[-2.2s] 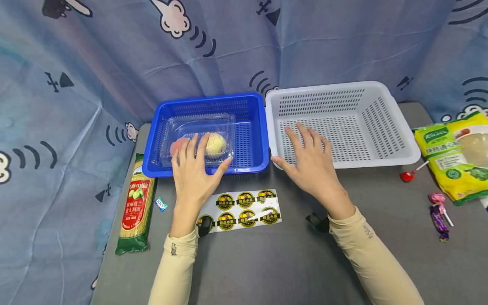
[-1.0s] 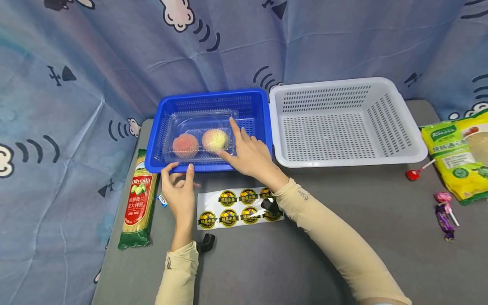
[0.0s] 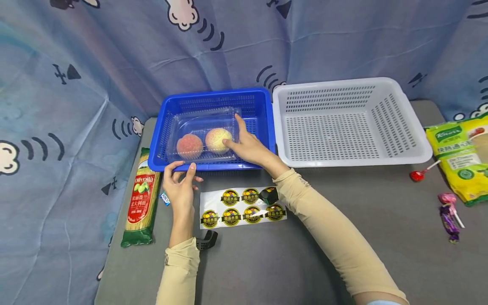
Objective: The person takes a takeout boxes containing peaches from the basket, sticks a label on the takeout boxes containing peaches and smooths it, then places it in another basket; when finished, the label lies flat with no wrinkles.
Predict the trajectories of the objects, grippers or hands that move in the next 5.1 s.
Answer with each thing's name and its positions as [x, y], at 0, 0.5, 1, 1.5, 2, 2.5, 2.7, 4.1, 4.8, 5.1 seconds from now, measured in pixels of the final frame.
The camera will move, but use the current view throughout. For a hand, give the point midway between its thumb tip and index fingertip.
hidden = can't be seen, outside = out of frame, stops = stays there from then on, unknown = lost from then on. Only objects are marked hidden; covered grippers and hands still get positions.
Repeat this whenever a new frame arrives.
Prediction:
clear plastic box of peaches: [204, 135] [204, 135] [211, 134] [219, 127] [235, 119] [269, 126] [290, 143] [345, 213] [339, 213] [339, 212]
right hand: [238, 126] [238, 126] [244, 122] [256, 117] [283, 113] [321, 127] [347, 141] [411, 215] [397, 213] [395, 212]

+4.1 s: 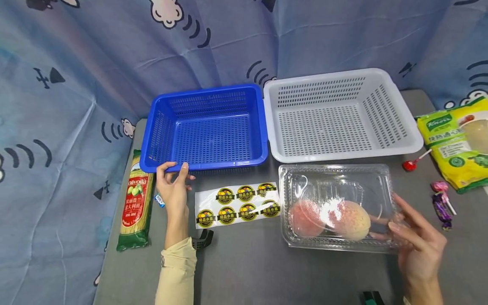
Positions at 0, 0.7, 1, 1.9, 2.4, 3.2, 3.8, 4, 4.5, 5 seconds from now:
left hand: [190, 163] [190, 163] [190, 163] [190, 163] [190, 163] [201, 187] [220, 196] [221, 197] [222, 202] [226, 203]
right hand: [403, 206] [390, 204] [388, 203] [396, 199] [405, 198] [382, 182] [348, 185] [346, 186] [341, 188] [339, 188]

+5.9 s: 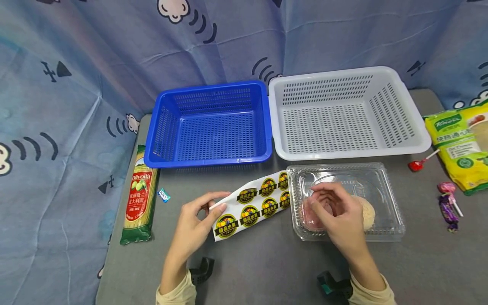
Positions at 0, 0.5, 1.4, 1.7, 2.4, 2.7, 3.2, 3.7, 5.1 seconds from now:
white sheet of labels: [252, 205] [253, 213] [252, 218] [246, 213] [242, 201] stops
round black and yellow label: [246, 196] [252, 199] [256, 210] [267, 208] [310, 196] [320, 198] [335, 198] [347, 195] [348, 198]
left hand: [237, 201] [242, 206] [238, 204] [230, 198] [218, 188] [216, 189] [223, 188] [263, 188] [307, 197]
right hand: [318, 196] [283, 202] [275, 203] [287, 203] [330, 196] [340, 195] [351, 193] [364, 188] [363, 191]

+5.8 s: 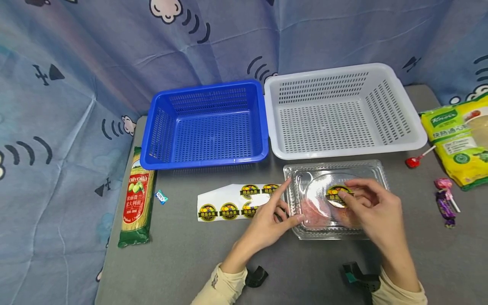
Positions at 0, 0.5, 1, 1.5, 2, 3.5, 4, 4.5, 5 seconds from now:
right hand: [350, 190] [347, 189] [346, 188] [346, 188] [346, 188] [347, 181] [350, 180] [352, 180] [367, 181]

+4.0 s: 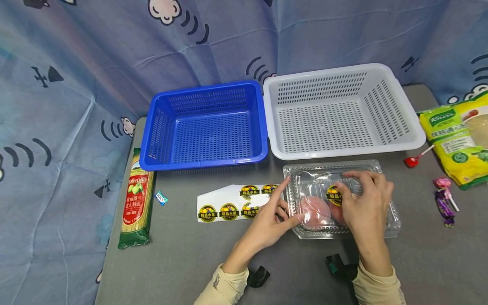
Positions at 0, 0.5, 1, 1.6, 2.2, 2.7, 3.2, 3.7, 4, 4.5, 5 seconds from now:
clear plastic box of peaches: [340, 199] [340, 199] [340, 199] [337, 203] [352, 203] [355, 185] [349, 130] [326, 109] [324, 112] stops
round black and yellow label: [338, 196] [337, 195] [340, 197] [336, 200] [347, 196] [350, 178] [343, 124] [326, 99] [322, 105] stops
left hand: [304, 196] [304, 195] [305, 197] [302, 199] [303, 195] [304, 178] [301, 132] [295, 106] [296, 109] [300, 111] [301, 108]
right hand: [349, 179] [351, 180] [366, 181] [415, 152] [403, 144] unknown

